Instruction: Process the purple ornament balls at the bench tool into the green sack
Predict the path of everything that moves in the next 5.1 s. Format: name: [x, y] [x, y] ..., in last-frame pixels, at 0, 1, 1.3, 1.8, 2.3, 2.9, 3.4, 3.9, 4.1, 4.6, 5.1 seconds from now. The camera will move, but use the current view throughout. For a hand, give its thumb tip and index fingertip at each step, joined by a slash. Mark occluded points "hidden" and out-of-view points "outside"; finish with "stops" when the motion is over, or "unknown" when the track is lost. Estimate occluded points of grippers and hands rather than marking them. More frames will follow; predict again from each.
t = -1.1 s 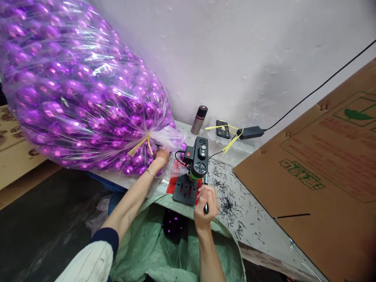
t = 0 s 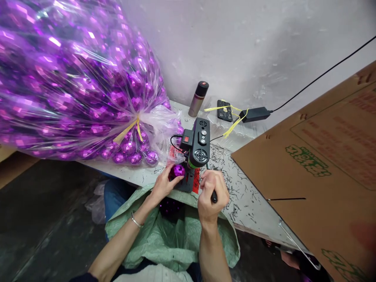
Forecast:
purple faceted ornament ball: [179, 172] [186, 173] [186, 173] [186, 172] [176, 211] hidden hidden hidden hidden hidden hidden
purple faceted ornament ball: hidden hidden hidden hidden hidden hidden [165, 145] [169, 150] [158, 156] [172, 176] [181, 172]
black-handled drill press lever: [214, 197] [202, 202] [202, 203] [206, 201] [208, 199] [207, 200] [205, 201] [205, 201] [205, 201] [215, 194] [213, 198]
left hand: [181, 175]/[176, 164] [189, 179]/[184, 165] [189, 178]/[184, 165] [189, 178]/[185, 164] [171, 188]/[170, 169] [157, 142]/[148, 154] [158, 154]/[156, 151] [171, 154]/[169, 143] [164, 158]/[158, 148] [173, 175]/[173, 166] [184, 177]/[179, 166]
right hand: [209, 177]/[201, 189] [202, 189]/[192, 191] [202, 189]/[192, 192] [205, 184]/[195, 191] [207, 182]/[197, 190] [206, 182]/[196, 191] [204, 183]/[194, 192] [204, 184]/[195, 192] [203, 184]/[195, 193] [211, 173]/[202, 186] [209, 178]/[199, 188]

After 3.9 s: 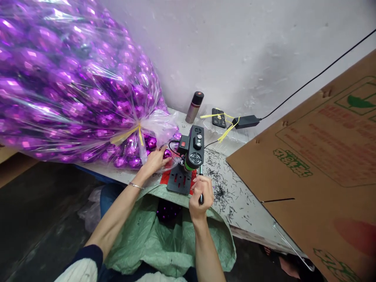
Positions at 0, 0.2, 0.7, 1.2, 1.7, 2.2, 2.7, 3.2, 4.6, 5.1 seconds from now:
purple faceted ornament ball: [167, 154] [157, 159] [170, 178] [179, 175] [183, 175] [183, 175] [183, 175] [183, 174] hidden hidden
purple faceted ornament ball: hidden hidden [161, 152] [161, 152] [161, 152] [161, 152] [161, 152] [161, 152] [170, 180] [179, 173]
black-handled drill press lever: [201, 200] [201, 200] [210, 191] [208, 195] [204, 199] [198, 201] [198, 200] [195, 200] [208, 192] [207, 195]
left hand: [169, 158]/[167, 148] [162, 160]/[157, 151] [171, 177]/[171, 169] [182, 180]/[176, 169] [185, 181]/[182, 168] [186, 181]/[182, 169] [186, 181]/[182, 168] [186, 181]/[183, 167] [167, 176]/[167, 171] [182, 177]/[177, 166]
right hand: [200, 183]/[192, 192] [199, 183]/[191, 192] [206, 172]/[198, 185] [204, 177]/[196, 186] [200, 182]/[193, 189] [197, 188]/[190, 191] [196, 189]/[189, 192] [194, 190]/[189, 193] [204, 173]/[198, 186] [204, 177]/[196, 187]

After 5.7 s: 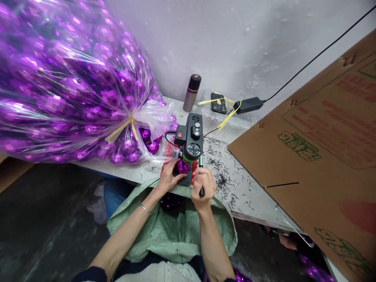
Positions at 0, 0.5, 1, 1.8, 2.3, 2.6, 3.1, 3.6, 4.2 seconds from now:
purple faceted ornament ball: [183, 167] [184, 167] [183, 166] [179, 184] hidden hidden hidden hidden hidden
purple faceted ornament ball: [153, 147] [153, 147] [153, 147] [153, 147] [157, 145] [156, 151] [169, 170] [170, 168] [179, 164]
black-handled drill press lever: [201, 192] [199, 192] [198, 192] [207, 187] [202, 190] [206, 188] [211, 184] stops
left hand: [185, 173]/[181, 160] [185, 173]/[181, 160] [185, 173]/[181, 160] [181, 192]/[178, 177] [159, 148]/[158, 138] [160, 154]/[157, 141] [168, 167]/[170, 165] [169, 166]/[168, 161] [183, 169]/[177, 159]
right hand: [199, 176]/[192, 183] [198, 180]/[191, 184] [196, 181]/[190, 184] [204, 168]/[196, 180] [200, 173]/[192, 183] [203, 171]/[195, 182] [205, 165]/[199, 178] [204, 163]/[199, 177] [204, 167]/[196, 178]

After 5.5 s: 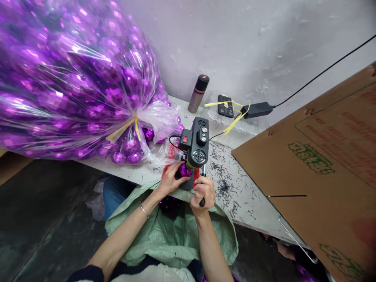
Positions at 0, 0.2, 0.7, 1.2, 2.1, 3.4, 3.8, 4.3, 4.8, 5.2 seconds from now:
purple faceted ornament ball: [185, 171] [185, 171] [184, 173] [180, 183] hidden hidden hidden hidden hidden hidden
purple faceted ornament ball: hidden hidden hidden hidden [163, 153] [185, 171] [185, 171] [186, 171] [173, 209] hidden
black-handled drill press lever: [202, 201] [202, 202] [201, 201] [218, 193] [215, 196] [202, 201] [201, 200] [202, 202] [208, 198] [207, 199]
left hand: [190, 177]/[186, 163] [190, 177]/[185, 163] [189, 178]/[186, 163] [187, 187]/[184, 171] [171, 155]/[165, 147] [187, 177]/[185, 163] [187, 177]/[185, 162] [187, 176]/[185, 161] [171, 178]/[167, 163] [164, 142]/[158, 139]
right hand: [200, 188]/[193, 190] [200, 188]/[193, 191] [201, 188]/[193, 191] [211, 175]/[202, 186] [209, 175]/[201, 189] [201, 188]/[193, 191] [201, 189]/[192, 192] [203, 186]/[194, 191] [206, 181]/[197, 191] [204, 181]/[197, 191]

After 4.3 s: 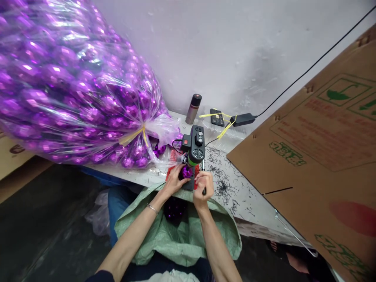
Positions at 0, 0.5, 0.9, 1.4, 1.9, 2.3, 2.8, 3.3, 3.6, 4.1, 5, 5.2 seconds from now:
purple faceted ornament ball: [187, 172] [178, 205] hidden hidden hidden hidden hidden hidden hidden hidden hidden hidden
purple faceted ornament ball: hidden hidden [164, 146] [175, 171] [186, 172] [186, 172] [186, 171] [182, 179] [182, 212] hidden hidden hidden
black-handled drill press lever: [204, 191] [208, 185] [207, 185] [208, 186] [208, 187] [203, 190] [201, 190] [210, 184] [206, 187] [205, 188] [213, 181] [214, 178]
left hand: [189, 177]/[187, 163] [175, 178]/[171, 164] [167, 148]/[161, 146] [180, 173]/[174, 165] [189, 176]/[185, 165] [189, 176]/[185, 165] [188, 176]/[184, 165] [183, 185]/[180, 172] [183, 217]/[186, 202] [164, 148]/[161, 142] [175, 167]/[174, 163] [176, 166]/[172, 162]
right hand: [204, 177]/[197, 183] [205, 171]/[198, 180] [204, 171]/[198, 181] [205, 172]/[199, 181] [204, 173]/[198, 180] [201, 178]/[195, 182] [199, 181]/[193, 184] [206, 169]/[199, 178] [203, 175]/[196, 182] [203, 174]/[196, 181] [209, 165]/[203, 176] [209, 161]/[204, 174]

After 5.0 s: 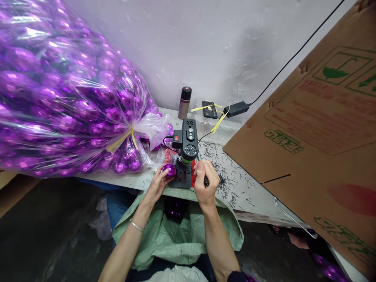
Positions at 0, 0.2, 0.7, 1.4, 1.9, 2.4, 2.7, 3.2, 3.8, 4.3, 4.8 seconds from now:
purple faceted ornament ball: [169, 172] [170, 169] [176, 166] [182, 170] [180, 169] [181, 169] [182, 169] [181, 169] [180, 173] [170, 180] [170, 180]
purple faceted ornament ball: hidden hidden [153, 151] [153, 151] [153, 151] [153, 151] [153, 151] [153, 151] [153, 151] [157, 152] [164, 165]
black-handled drill press lever: [206, 182] [207, 179] [206, 181] [205, 184] [205, 186] [203, 188] [199, 191] [198, 192] [208, 183] [203, 187] [202, 187]
left hand: [169, 169]/[169, 164] [170, 167]/[167, 163] [180, 170]/[173, 163] [185, 177]/[181, 165] [184, 177]/[180, 164] [186, 178]/[182, 164] [186, 178]/[182, 164] [186, 178]/[182, 164] [187, 181]/[183, 166] [159, 154]/[158, 146] [169, 169]/[166, 159]
right hand: [200, 165]/[195, 177] [200, 162]/[196, 176] [200, 165]/[195, 176] [199, 169]/[193, 178] [199, 170]/[193, 179] [199, 173]/[192, 181] [195, 179]/[189, 184] [196, 181]/[190, 186] [201, 169]/[195, 179] [199, 172]/[192, 182] [198, 173]/[192, 182]

